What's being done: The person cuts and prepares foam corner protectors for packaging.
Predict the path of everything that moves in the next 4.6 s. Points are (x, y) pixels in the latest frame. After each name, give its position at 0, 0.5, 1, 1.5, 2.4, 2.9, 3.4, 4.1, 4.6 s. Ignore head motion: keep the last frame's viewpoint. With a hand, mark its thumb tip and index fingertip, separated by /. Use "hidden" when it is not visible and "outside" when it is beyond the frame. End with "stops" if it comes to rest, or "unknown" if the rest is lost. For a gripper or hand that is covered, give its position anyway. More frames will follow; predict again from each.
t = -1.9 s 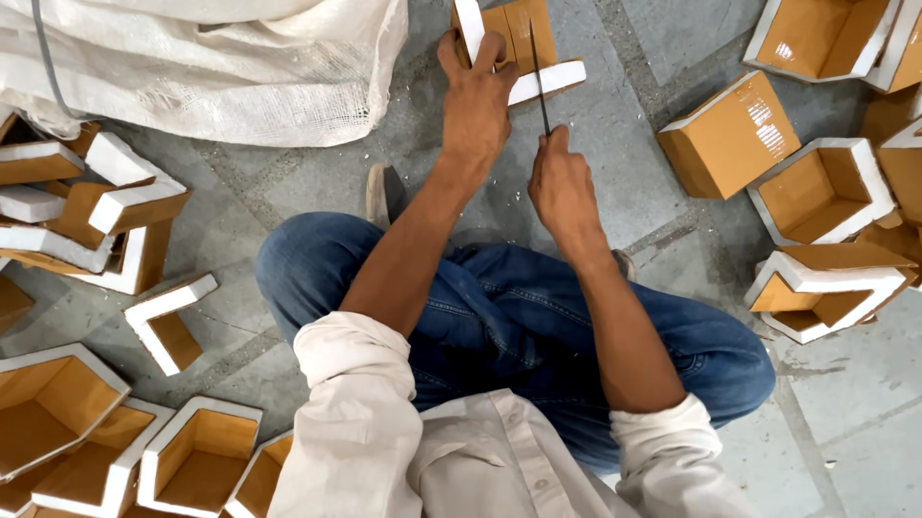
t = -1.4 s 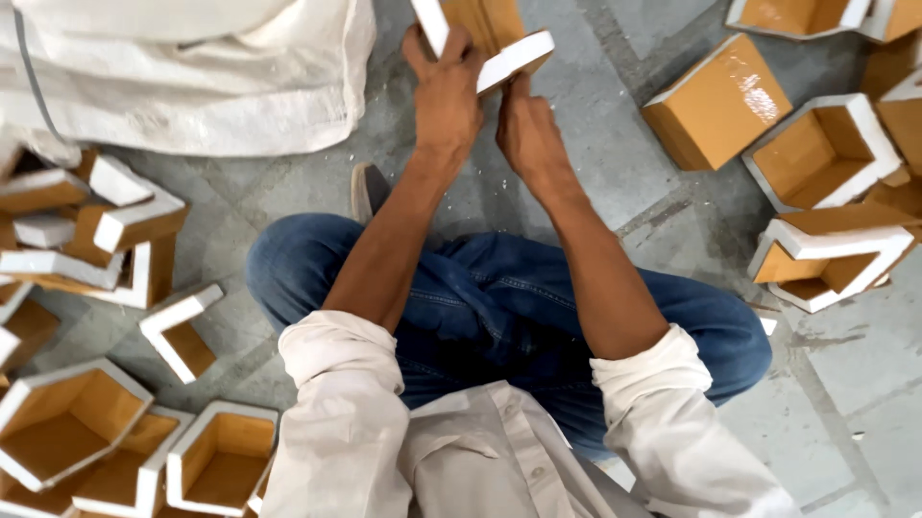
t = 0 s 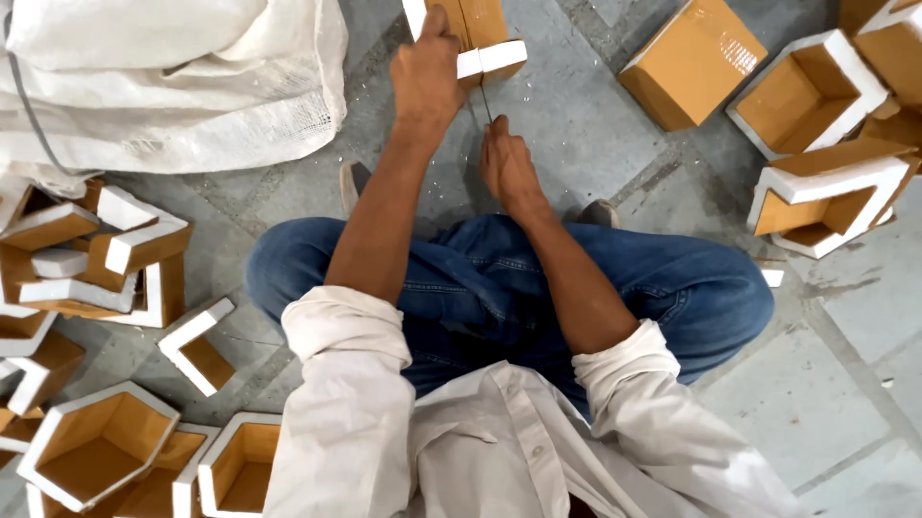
knife with pale handle: (486, 105) (484, 86) (530, 119) (552, 152) stops
brown and white foam corner protector: (468, 32) (472, 31) (425, 9) (554, 41) (519, 7) (513, 6) (558, 57) (626, 44) (690, 32)
L-shaped foam and cardboard strip: hidden hidden hidden hidden (685, 43) (675, 48) (423, 189) (109, 365) (109, 365)
left hand: (447, 70)/(450, 50) (447, 74)/(450, 51) (429, 81)/(427, 35) (499, 118)/(520, 86) (506, 90)/(512, 40) (494, 88)/(498, 43) (549, 116)/(545, 84) (531, 91)/(518, 44) (536, 154)/(554, 76)
right hand: (486, 129)/(496, 133) (484, 108)/(492, 108) (528, 159)/(540, 158) (601, 59)/(608, 32) (670, 39)/(622, 64) (657, 56)/(628, 64) unknown

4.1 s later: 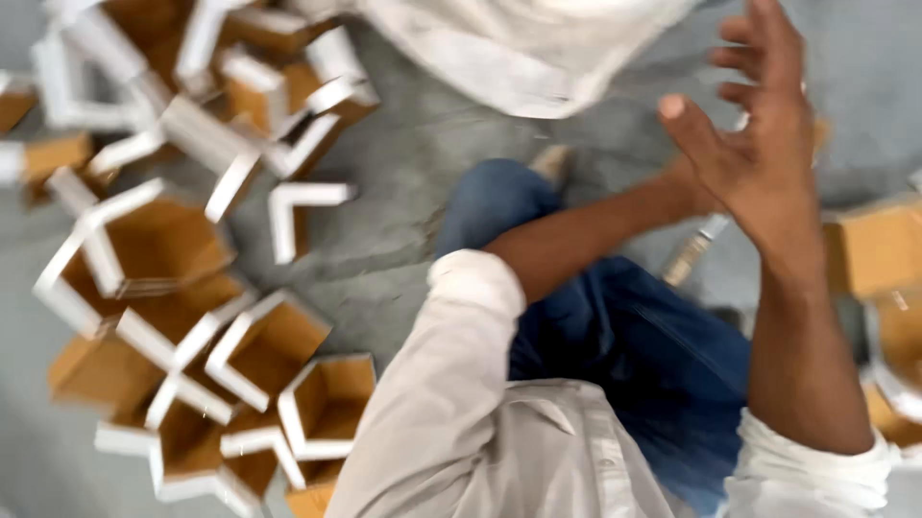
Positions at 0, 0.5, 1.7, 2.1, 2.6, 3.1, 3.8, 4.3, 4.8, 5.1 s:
knife with pale handle: (703, 239) (703, 239) (719, 238) (767, 208) outside (874, 159) (777, 162) (777, 151) (772, 149) (760, 141)
brown and white foam corner protector: (833, 185) (896, 208) hidden hidden outside stops
brown and white foam corner protector: (268, 347) hidden (292, 339) (287, 327) (713, 106) (741, 138) (742, 151) (744, 148) stops
left hand: (772, 172)/(786, 129) (757, 224)/(828, 173) (282, 327)/(257, 311) (263, 323)/(233, 302) (653, 95)/(681, 35) (715, 143)/(765, 42) (727, 145)/(720, 95) (725, 147)/(730, 97) (726, 135)/(742, 102) (723, 132)/(747, 99)
right hand: (662, 128)/(752, 25) (886, 278)/outside (692, 249)/(707, 265) (736, 232)/(741, 239) (863, 221)/(885, 233) (819, 188)/(822, 183) (738, 210)/(748, 201) (746, 191)/(752, 187) (739, 192)/(747, 192) (722, 194)/(741, 183)

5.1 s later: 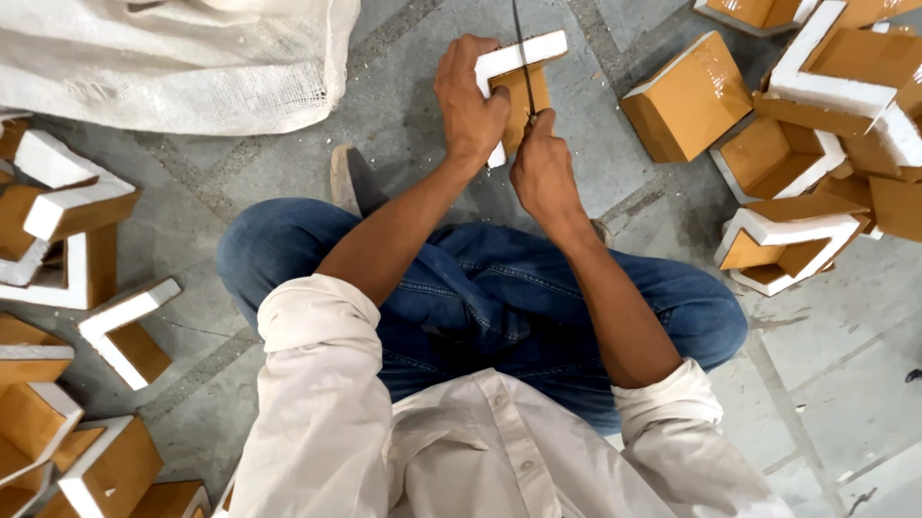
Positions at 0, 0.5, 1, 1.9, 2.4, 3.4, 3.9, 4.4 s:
knife with pale handle: (527, 83) (519, 68) (511, 52) (537, 87) hidden hidden (510, 104) (506, 105)
right hand: (527, 143)/(538, 126) (489, 124)/(490, 113) (513, 120)/(528, 105) (539, 154)/(550, 147) (525, 160)/(538, 142) (497, 109)/(508, 93) (507, 149)/(518, 137) (504, 141)/(517, 133)

